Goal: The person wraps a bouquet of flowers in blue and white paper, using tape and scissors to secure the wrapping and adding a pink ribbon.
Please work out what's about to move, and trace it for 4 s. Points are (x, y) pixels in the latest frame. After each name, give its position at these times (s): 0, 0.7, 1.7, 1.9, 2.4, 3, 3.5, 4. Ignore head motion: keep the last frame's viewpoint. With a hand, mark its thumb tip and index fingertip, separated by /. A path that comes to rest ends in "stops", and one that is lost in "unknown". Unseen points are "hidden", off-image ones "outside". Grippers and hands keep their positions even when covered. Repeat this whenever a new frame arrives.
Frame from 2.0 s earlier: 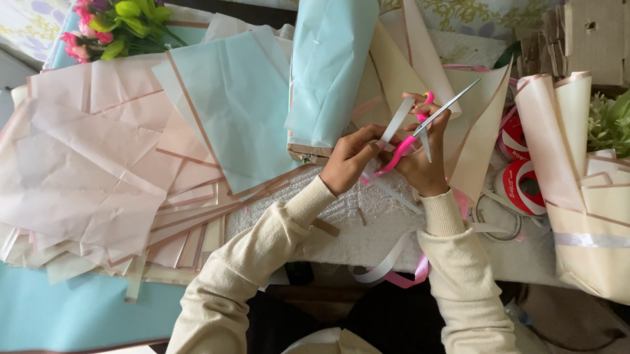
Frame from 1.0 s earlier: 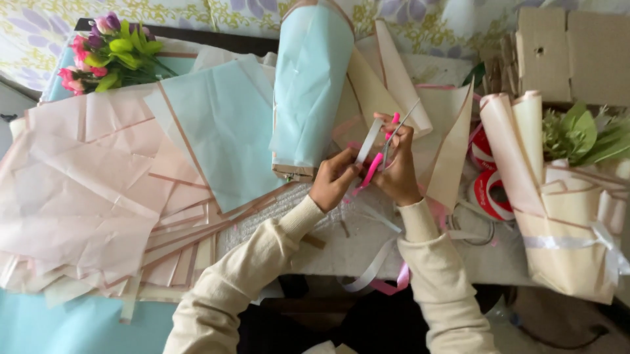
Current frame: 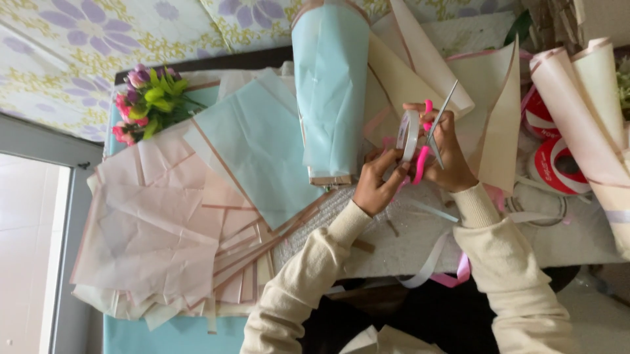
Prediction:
pink-handled scissors: (429, 136) (432, 130) (446, 124) (446, 125) (441, 132) (440, 156) (432, 137) (433, 129)
roll of clear tape: (408, 137) (410, 131) (420, 122) (420, 120) (419, 129) (417, 150) (410, 133) (409, 126)
left hand: (406, 164)/(412, 162) (411, 158)/(413, 157) (420, 145)/(423, 144) (417, 142)/(427, 142) (417, 155)/(421, 149) (416, 171)/(424, 176) (407, 158)/(415, 154) (405, 151)/(418, 146)
right hand: (401, 167)/(427, 122) (405, 161)/(428, 116) (407, 155)/(432, 110) (402, 156)/(432, 107) (411, 162)/(434, 116) (421, 159)/(430, 124) (397, 162)/(423, 105) (398, 154)/(427, 104)

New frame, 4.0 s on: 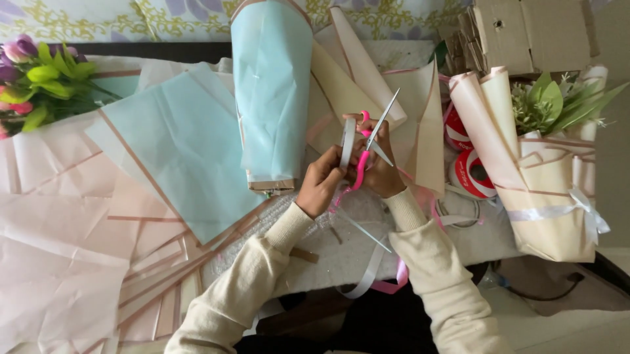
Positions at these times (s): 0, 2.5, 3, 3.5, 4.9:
pink-handled scissors: (368, 147) (344, 133) (340, 128) (338, 146) (335, 152)
roll of clear tape: (348, 144) (319, 136) (316, 130) (312, 147) (313, 144)
right hand: (338, 169)/(362, 124) (311, 149)/(334, 118) (305, 146)/(328, 116) (303, 165)/(326, 130) (308, 167)/(331, 137)

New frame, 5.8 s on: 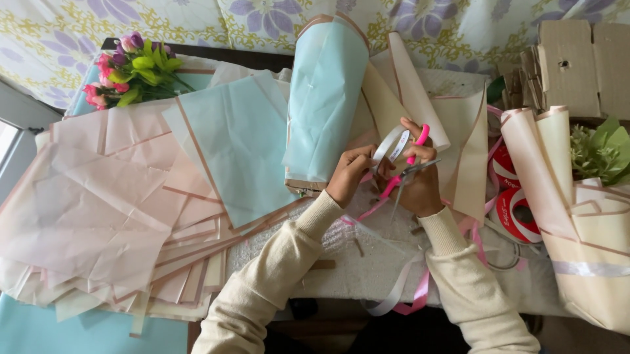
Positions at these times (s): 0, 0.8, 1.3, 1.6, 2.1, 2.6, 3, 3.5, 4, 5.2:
pink-handled scissors: (407, 171) (413, 162) (412, 162) (408, 165) (407, 169) (395, 174) (395, 176) (407, 192) (416, 194) (405, 169)
roll of clear tape: (391, 149) (396, 151) (394, 160) (392, 161) (388, 177) (380, 181) (380, 184) (392, 202) (400, 205) (385, 182)
left hand: (382, 160)/(378, 173) (387, 154)/(381, 129) (389, 155)/(391, 153) (381, 153)/(381, 155) (375, 151)/(374, 156) (370, 154)/(369, 157) (368, 154)/(367, 156) (380, 182)/(380, 183) (385, 186)/(387, 184) (379, 159)/(383, 156)
right hand: (376, 179)/(405, 153) (380, 177)/(407, 152) (386, 190)/(401, 155) (386, 192)/(400, 156) (402, 208)/(396, 162) (395, 208)/(385, 167) (394, 209)/(382, 167) (402, 225)/(389, 191) (411, 224)/(394, 184) (384, 179)/(400, 161)

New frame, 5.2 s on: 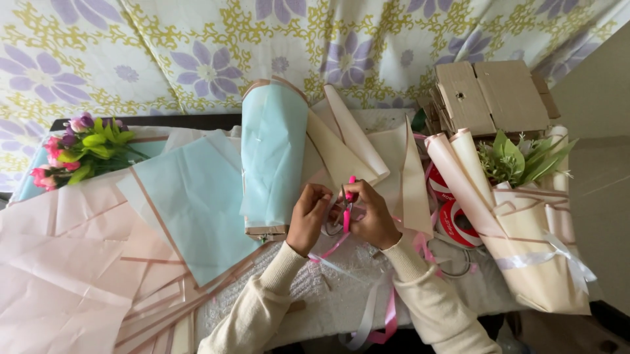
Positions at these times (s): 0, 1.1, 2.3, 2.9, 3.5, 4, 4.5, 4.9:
pink-handled scissors: (348, 202) (369, 190) (372, 189) (367, 180) (382, 210) (376, 222) (372, 217) (374, 216)
roll of clear tape: (334, 216) (335, 214) (337, 232) (330, 239) (330, 240) (329, 244) (330, 239) (325, 242)
left hand: (325, 196)/(329, 192) (343, 213)/(346, 187) (352, 222)/(354, 204) (351, 232)/(350, 202) (344, 222)/(341, 198) (347, 227)/(344, 205) (347, 223)/(350, 191) (346, 222)/(350, 193)
right hand: (332, 213)/(341, 195) (342, 198)/(356, 185) (343, 191)/(361, 180) (338, 196)/(351, 177) (377, 237)/(361, 209) (382, 247)/(361, 219) (378, 245)/(361, 222) (383, 242)/(367, 221)

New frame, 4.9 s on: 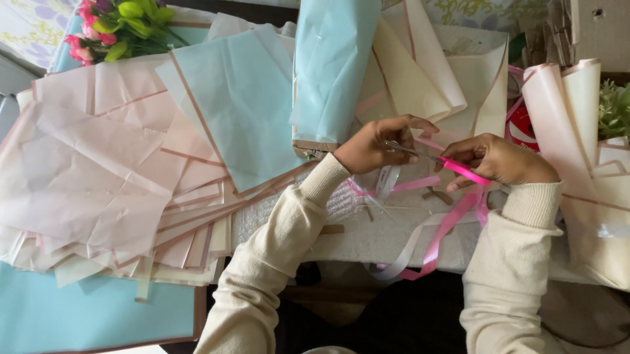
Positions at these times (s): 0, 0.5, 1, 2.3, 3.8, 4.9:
pink-handled scissors: (445, 162) (444, 161) (444, 151) (425, 182) (413, 200) (413, 200)
roll of clear tape: (387, 181) (386, 183) (389, 161) (399, 171) (393, 173) (393, 173)
bouquet base wrapped in blue paper: (332, 67) (332, 67) (332, 67) (332, 67) (332, 67) (402, 30)
left hand: (419, 162)/(435, 129) (421, 168)/(439, 131) (413, 146)/(394, 90) (404, 143)/(414, 99) (303, 61)/(286, 59) (369, 94)/(340, 49)
right hand: (451, 193)/(434, 166) (451, 191)/(436, 171) (447, 179)/(442, 157) (424, 194)/(432, 189) (400, 109)/(440, 73) (375, 116)/(436, 68)

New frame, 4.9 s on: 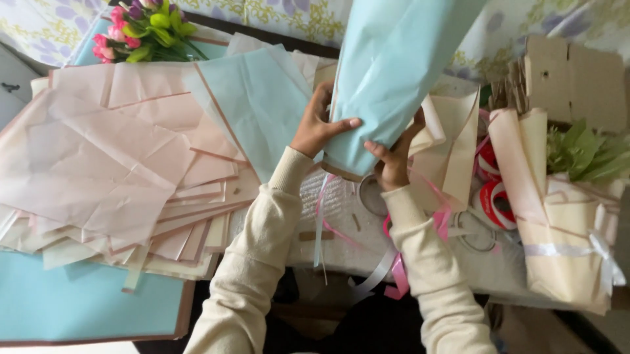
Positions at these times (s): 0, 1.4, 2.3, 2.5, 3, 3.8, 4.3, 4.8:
bouquet base wrapped in blue paper: (394, 71) (345, 56) (369, 47) (359, 47) (365, 50) (371, 72) (371, 67) (375, 65)
left hand: (361, 121)/(339, 81) (347, 122)/(330, 81) (365, 126)/(331, 89) (357, 122)/(327, 90) (359, 131)/(331, 94) (365, 137)/(333, 95) stops
right hand: (365, 140)/(417, 106) (373, 126)/(428, 104) (367, 120)/(427, 111) (398, 116)/(434, 104) (390, 113)/(400, 110) (370, 134)/(377, 128) (366, 137)/(373, 127) (369, 136)/(394, 96)

